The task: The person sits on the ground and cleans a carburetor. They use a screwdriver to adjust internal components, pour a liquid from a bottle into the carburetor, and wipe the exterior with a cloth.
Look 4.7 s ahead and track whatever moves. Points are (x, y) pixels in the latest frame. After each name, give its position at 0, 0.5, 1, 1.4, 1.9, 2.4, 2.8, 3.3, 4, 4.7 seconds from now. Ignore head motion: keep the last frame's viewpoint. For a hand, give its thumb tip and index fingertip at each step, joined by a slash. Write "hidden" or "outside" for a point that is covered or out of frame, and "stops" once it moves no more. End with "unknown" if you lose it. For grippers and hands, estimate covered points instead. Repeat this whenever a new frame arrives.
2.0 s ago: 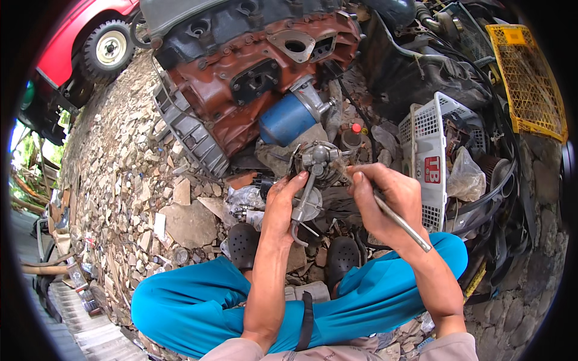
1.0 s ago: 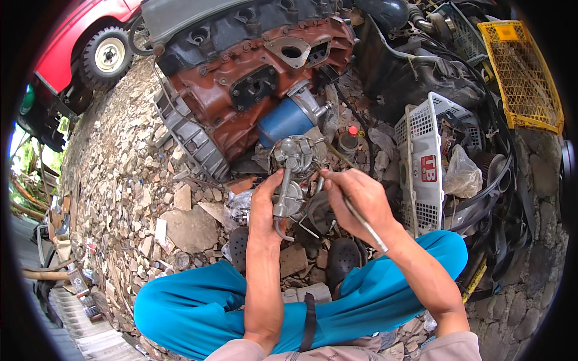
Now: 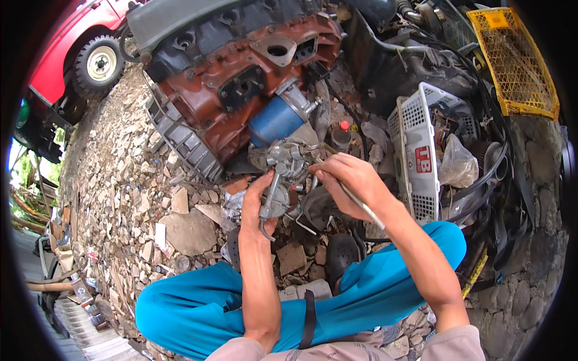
metal carburetor with amber glass bowl: (283, 176) (259, 174) (242, 174) (241, 169) (268, 159) (290, 165) (311, 175) (337, 164) (335, 176) (352, 186)
slim metal screwdriver: (356, 200) (332, 174) (331, 176) (331, 176) (331, 176) hidden hidden hidden hidden hidden
grey-brown cloth: (321, 207) (321, 207) (327, 200) (323, 198) (407, 154) (210, 188) (300, 207) (326, 192) (339, 175) (287, 120)
left hand: (268, 172)/(279, 167) (245, 166)/(255, 165) (222, 171)/(238, 167) (222, 172)/(237, 162) (262, 162)/(257, 155) (307, 184)/(291, 160) (317, 191)/(310, 160) (294, 194)/(320, 204) (266, 189)/(282, 178) (325, 189)/(310, 172)
right hand: (323, 176)/(318, 170) (329, 202)/(330, 193) (316, 204)/(330, 205) (329, 184)/(333, 187) (461, 140)/(446, 122) (305, 172)/(293, 135) (317, 163)/(320, 154) (367, 154)/(348, 147) (364, 166)/(346, 160) (366, 163)/(348, 162)

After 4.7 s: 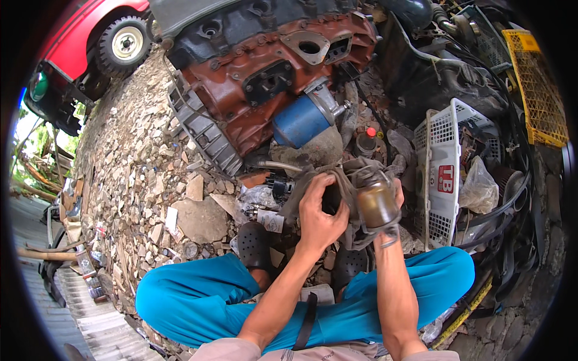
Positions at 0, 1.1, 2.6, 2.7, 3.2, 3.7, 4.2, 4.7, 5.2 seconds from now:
metal carburetor with amber glass bowl: (373, 199) (338, 203) (346, 176) (347, 176) (329, 174) (312, 165) (292, 165) (288, 162) (280, 162)
grey-brown cloth: (339, 194) (366, 209) (368, 208) (369, 208) (356, 201) (339, 202) (324, 201) (336, 188) (358, 205)
left hand: (346, 199)/(333, 180) (342, 211)/(336, 199) (344, 206)/(341, 197) (344, 206)/(343, 196) (324, 197)/(323, 184) (300, 187)/(303, 173) (274, 174)/(300, 169) (283, 185)/(290, 168) (276, 188)/(285, 161)
right hand: (390, 177)/(373, 173) (380, 174)/(363, 172) (392, 179)/(377, 175) (391, 180)/(377, 175) (384, 176)/(368, 170) (346, 195)/(365, 164) (345, 208)/(353, 175) (334, 209)/(342, 175) (407, 194)/(401, 164)

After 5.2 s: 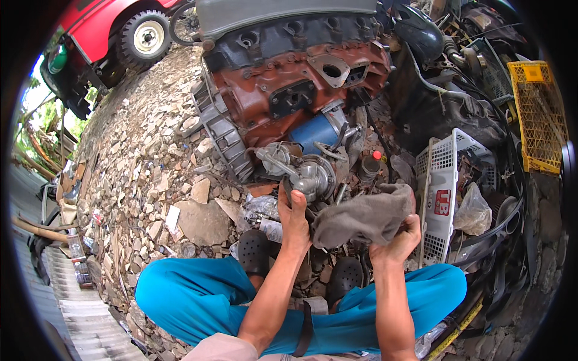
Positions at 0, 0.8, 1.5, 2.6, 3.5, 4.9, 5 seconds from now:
metal carburetor with amber glass bowl: (298, 171) (317, 178) (341, 175) (331, 186) (339, 194) (339, 197) (333, 191)
grey-brown cloth: (363, 218) (345, 218) (356, 224) (363, 192) (354, 221) (367, 209) (352, 200)
left hand: (295, 193)/(301, 172) (298, 201)/(313, 182) (341, 209)/(335, 183) (317, 189)/(326, 188) (326, 191)/(333, 192) (321, 191)/(327, 190) (317, 192)/(325, 191)
right hand: (408, 211)/(404, 184) (348, 205)/(359, 183) (363, 202)/(372, 183) (367, 196)/(371, 183) (363, 210)/(364, 200) (373, 203)/(371, 198) (337, 217)/(357, 195)

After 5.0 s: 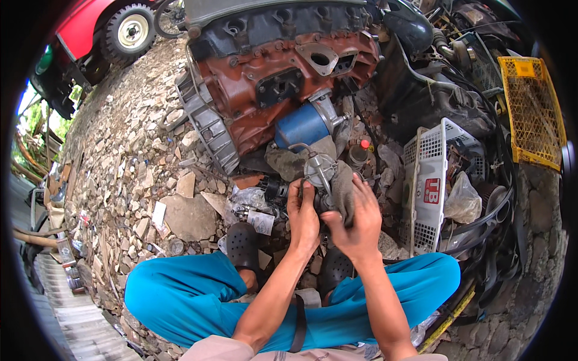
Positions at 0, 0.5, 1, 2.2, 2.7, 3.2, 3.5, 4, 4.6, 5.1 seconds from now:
metal carburetor with amber glass bowl: (322, 180) (322, 184) (309, 186) (306, 195) (282, 194) (313, 206) (319, 192) (306, 195) (290, 188) (291, 191)
grey-brown cloth: (342, 190) (333, 186) (360, 197) (366, 203) (403, 199) (355, 207) (373, 212) (340, 239) (368, 217) (356, 200)
left hand: (306, 182)/(314, 181) (300, 186)/(309, 187) (276, 172)/(301, 165) (288, 178)/(300, 177) (240, 187)/(274, 172) (307, 225)/(315, 172) (292, 179)/(305, 167) (282, 161)/(309, 177) (239, 184)/(268, 168) (255, 189)/(272, 172)
right hand: (327, 207)/(347, 184) (332, 205)/(347, 192) (373, 196)/(371, 181) (381, 206)/(375, 180) (455, 197)/(442, 172) (360, 198)/(348, 189) (386, 204)/(367, 185) (322, 243)/(324, 224) (403, 215)/(384, 195) (359, 214)/(361, 197)

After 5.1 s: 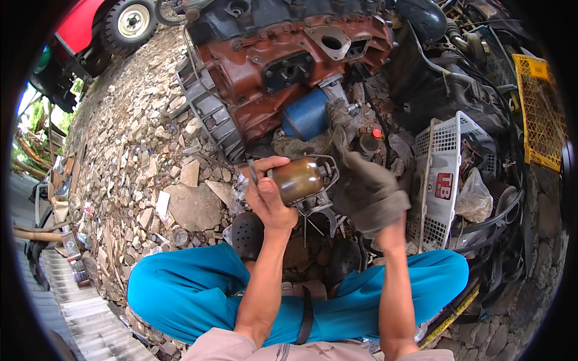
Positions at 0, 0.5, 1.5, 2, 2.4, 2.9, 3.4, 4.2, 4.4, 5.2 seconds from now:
metal carburetor with amber glass bowl: (302, 185) (308, 191) (286, 188) (312, 198) (327, 204) (354, 193) (345, 195) (345, 194) (344, 192) (355, 188)
grey-brown cloth: (368, 194) (332, 223) (329, 225) (378, 208) (352, 221) (377, 220) (378, 223) (380, 220) (383, 220) (386, 207)
left hand: (262, 184)/(281, 162) (275, 173)/(297, 166) (245, 174)/(272, 165) (284, 182)/(291, 160) (349, 200)/(342, 164) (319, 167)/(325, 179) (335, 180)/(318, 169) (345, 193)/(311, 167) (343, 188)/(308, 164) (366, 187)/(325, 161)
right hand: (372, 210)/(374, 190) (314, 235)/(315, 214) (313, 251)/(307, 236) (352, 221)/(360, 198) (335, 233)/(338, 203) (393, 199)/(375, 187) (354, 227)/(366, 203) (369, 210)/(373, 193) (388, 202)/(382, 171) (373, 190)/(392, 167)

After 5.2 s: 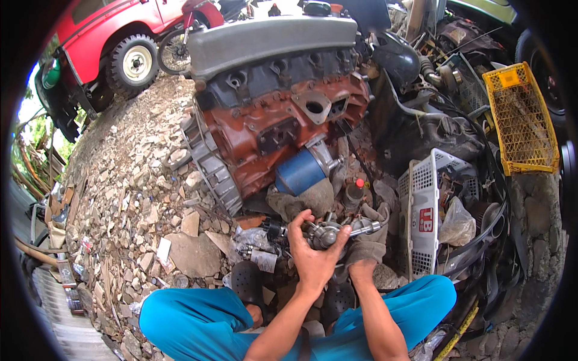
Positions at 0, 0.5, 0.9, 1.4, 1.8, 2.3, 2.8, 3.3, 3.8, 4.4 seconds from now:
metal carburetor with amber glass bowl: (339, 233) (362, 150) (318, 151) (299, 175) (294, 200) (295, 204) (311, 217) (303, 227) (304, 245) (313, 236)
grey-brown cloth: (368, 245) (392, 175) (357, 161) (383, 175) (336, 188) (338, 192) (346, 185) (328, 190) (330, 177) (340, 194)
left hand: (348, 230)/(311, 212) (317, 123)/(329, 160) (302, 121)/(317, 144) (280, 158)/(288, 168) (302, 189)/(296, 183) (305, 190)/(298, 192) (321, 212)/(304, 194) (311, 234)/(306, 196) (308, 251)/(308, 204) (320, 246)/(322, 197)
right hand: (355, 233)/(371, 210) (388, 159)/(380, 156) (344, 158)/(341, 147) (406, 138)/(390, 132) (331, 201)/(325, 197) (327, 207)/(319, 203) (338, 196)/(330, 195) (317, 209)/(302, 197) (307, 216)/(294, 215) (335, 224)/(322, 211)

